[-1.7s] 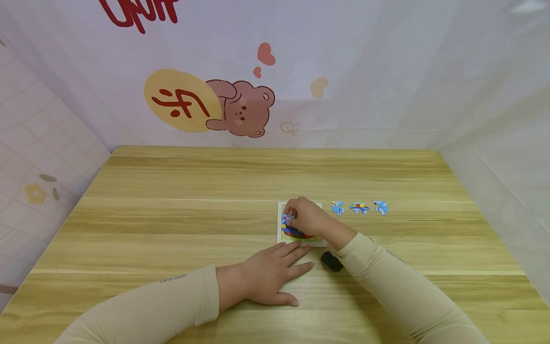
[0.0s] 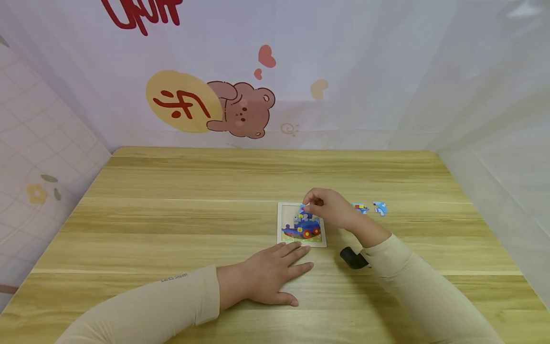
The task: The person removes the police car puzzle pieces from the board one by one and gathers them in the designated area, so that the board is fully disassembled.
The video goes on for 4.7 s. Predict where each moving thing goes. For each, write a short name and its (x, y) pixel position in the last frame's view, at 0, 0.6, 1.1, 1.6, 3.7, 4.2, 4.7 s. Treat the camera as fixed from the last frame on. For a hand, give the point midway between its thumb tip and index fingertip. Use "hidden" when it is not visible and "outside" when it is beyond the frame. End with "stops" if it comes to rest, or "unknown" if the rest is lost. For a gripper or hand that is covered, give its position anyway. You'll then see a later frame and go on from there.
blue puzzle piece with car front: (303, 216) (331, 218) (339, 226) (343, 229) stops
right hand: (306, 209) (330, 215) (339, 222) (341, 225) (339, 227) (335, 220) (320, 215)

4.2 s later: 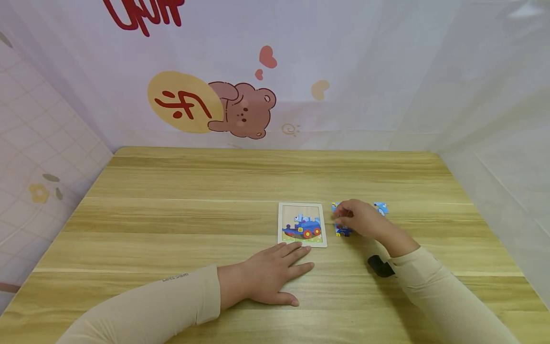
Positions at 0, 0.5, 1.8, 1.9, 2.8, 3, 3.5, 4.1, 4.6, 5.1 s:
blue puzzle piece with cartoon eye and yellow tab: (301, 225) (301, 225) (300, 224) (300, 224) (300, 222) (300, 222) (302, 217) (320, 209) (339, 207) (353, 213)
right hand: (336, 221) (321, 215) (302, 218) (302, 219) (301, 216) (301, 216) (303, 211) (322, 203) (341, 202) (356, 208)

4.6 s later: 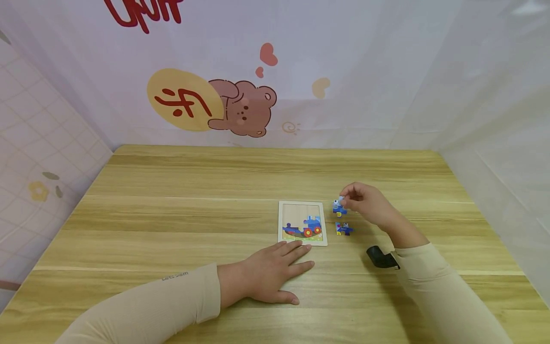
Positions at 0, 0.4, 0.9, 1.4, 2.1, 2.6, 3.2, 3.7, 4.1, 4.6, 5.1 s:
blue puzzle piece with cartoon eye and yellow tab: (339, 206) (354, 212) (364, 224) (366, 228) (365, 229) (365, 229) (364, 229) (363, 229) (363, 232) (363, 232) hidden
right hand: (342, 201) (357, 207) (364, 216) (366, 222) (365, 224) (365, 224) (362, 224) (362, 224) (354, 214) (333, 214) (320, 217)

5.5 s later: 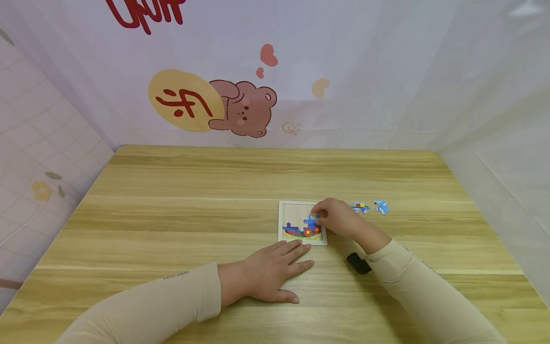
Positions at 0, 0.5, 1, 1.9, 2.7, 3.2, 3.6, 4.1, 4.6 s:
blue puzzle piece with car rear: (313, 221) (312, 221) (312, 220) (312, 222) (312, 223) (313, 224) (318, 222) (348, 214) (371, 218)
right hand: (315, 220) (313, 221) (313, 220) (314, 220) (315, 221) (315, 221) (322, 218) (350, 211) (371, 214)

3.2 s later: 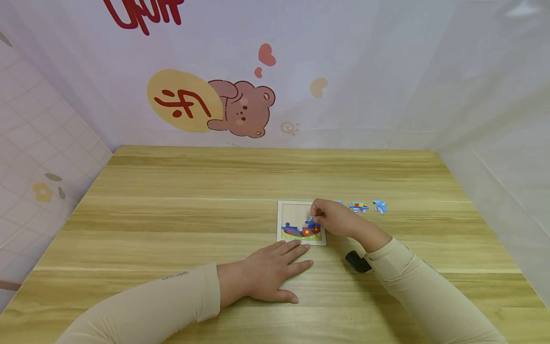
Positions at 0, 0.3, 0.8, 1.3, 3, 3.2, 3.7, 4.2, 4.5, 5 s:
blue puzzle piece with car rear: (312, 223) (317, 221) (347, 213) (370, 216) (385, 229) stops
right hand: (314, 220) (321, 216) (349, 210) (370, 213) (383, 227) (383, 227) (381, 227) (381, 227) (375, 218) (343, 214)

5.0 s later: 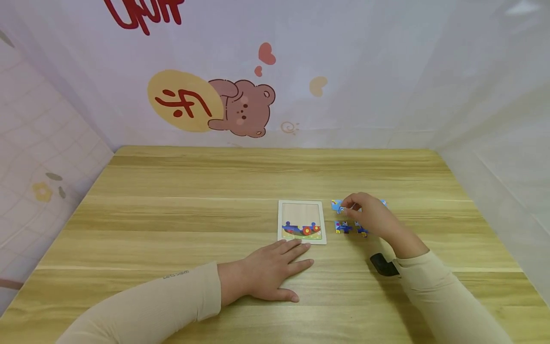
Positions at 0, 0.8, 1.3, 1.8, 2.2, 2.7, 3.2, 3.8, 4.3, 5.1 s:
yellow-green corner puzzle piece with red bumper: (289, 231) (289, 231) (289, 231) (288, 233) (288, 233) (288, 233) (288, 233) (291, 231) (312, 228) (336, 242)
right hand: (344, 212) (302, 220) (291, 225) (287, 229) (286, 229) (287, 228) (287, 229) (292, 227) (315, 223) (338, 237)

